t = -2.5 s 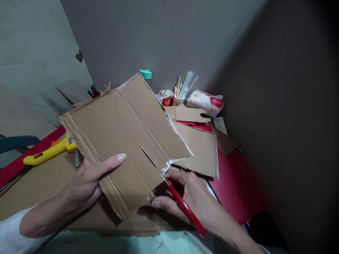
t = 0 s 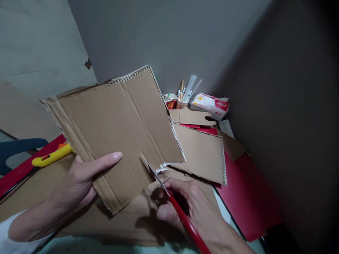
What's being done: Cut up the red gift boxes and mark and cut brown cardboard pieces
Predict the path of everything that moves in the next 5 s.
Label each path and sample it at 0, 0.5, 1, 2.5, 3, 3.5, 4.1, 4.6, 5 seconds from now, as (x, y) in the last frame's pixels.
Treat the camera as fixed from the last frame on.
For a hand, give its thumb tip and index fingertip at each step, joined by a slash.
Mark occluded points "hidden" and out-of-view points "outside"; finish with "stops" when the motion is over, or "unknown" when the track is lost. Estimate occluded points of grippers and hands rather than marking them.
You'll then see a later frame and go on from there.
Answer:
red-handled scissors: (171, 199) (167, 194) (169, 198) (162, 180) (162, 179) (161, 183) (162, 189) (165, 198) (168, 214)
creased brown cardboard piece: hidden (125, 140) (120, 130) (126, 138) (128, 139) (129, 139) (135, 152) (131, 153) (130, 154)
right hand: (151, 213)/(162, 207) (148, 210)/(166, 199) (142, 205)/(162, 194) (140, 179)/(162, 184) (143, 173)/(162, 181) (139, 210)/(162, 185) (136, 213)/(165, 194) (141, 203)/(156, 197) (153, 210)/(154, 208)

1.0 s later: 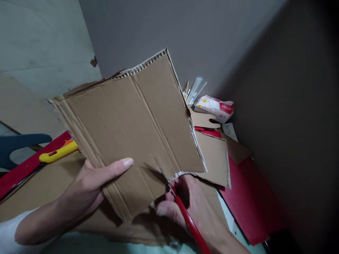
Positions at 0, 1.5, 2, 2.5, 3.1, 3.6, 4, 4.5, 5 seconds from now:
red-handled scissors: (176, 199) (169, 181) (169, 180) (169, 184) (171, 190) (174, 199) (176, 215) (185, 203) (179, 220)
creased brown cardboard piece: (130, 131) (134, 138) (136, 139) (137, 139) (142, 152) (138, 153) (138, 154) (144, 157) (135, 175)
right hand: (152, 205)/(169, 194) (148, 179)/(169, 185) (150, 173)/(168, 182) (150, 210)/(169, 186) (147, 212)/(173, 195) (151, 203)/(164, 197) (160, 210)/(161, 208) (170, 206)/(174, 218) (168, 222)/(176, 238)

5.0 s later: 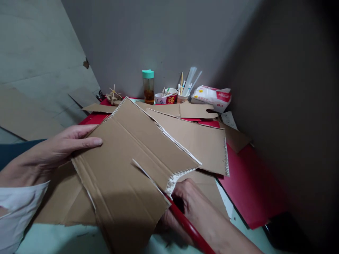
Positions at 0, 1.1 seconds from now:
red-handled scissors: (174, 208) (177, 220)
left hand: (105, 139)/(109, 126) (101, 146)/(111, 132)
right hand: (163, 211)/(170, 224) (163, 215)/(163, 210)

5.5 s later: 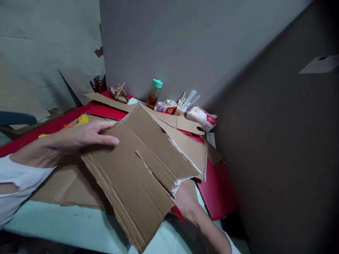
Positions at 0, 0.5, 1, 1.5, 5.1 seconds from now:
red-handled scissors: hidden (194, 177) (198, 163) (199, 154) (160, 171)
creased brown cardboard piece: (139, 168) (123, 112) (164, 129) (158, 154) hidden
left hand: (120, 146)/(128, 134) (106, 108)/(109, 106) (145, 155)/(141, 158) (147, 169)/(144, 148) unknown

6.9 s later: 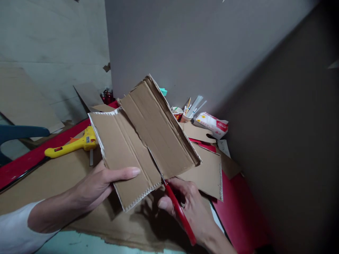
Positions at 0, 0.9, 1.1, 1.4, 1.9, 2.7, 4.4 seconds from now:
red-handled scissors: (169, 190) (167, 192) (166, 192) (164, 192) (167, 193) (170, 194) (203, 169)
creased brown cardboard piece: (143, 141) (148, 144) (148, 145) (148, 147) (157, 153) (159, 154) (215, 133)
left hand: (142, 166)/(135, 144) (141, 175)/(136, 153) (142, 174)/(138, 153) (140, 172)/(140, 157) (144, 180)/(144, 164) (145, 181)/(146, 165) unknown
right hand: (151, 201)/(166, 204) (151, 194)/(150, 189) (151, 192)/(150, 190) (150, 189)/(152, 196) unknown

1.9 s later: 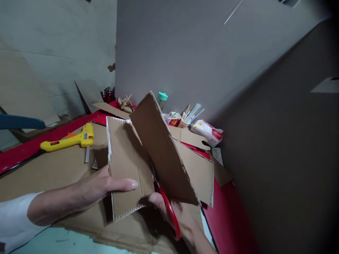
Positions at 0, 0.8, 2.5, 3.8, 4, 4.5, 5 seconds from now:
red-handled scissors: (159, 195) (163, 196) (196, 174) (210, 176) (194, 172) (172, 190) (160, 196)
creased brown cardboard piece: (154, 155) (155, 156) (209, 140) (153, 128) (150, 146) (140, 175) (130, 161)

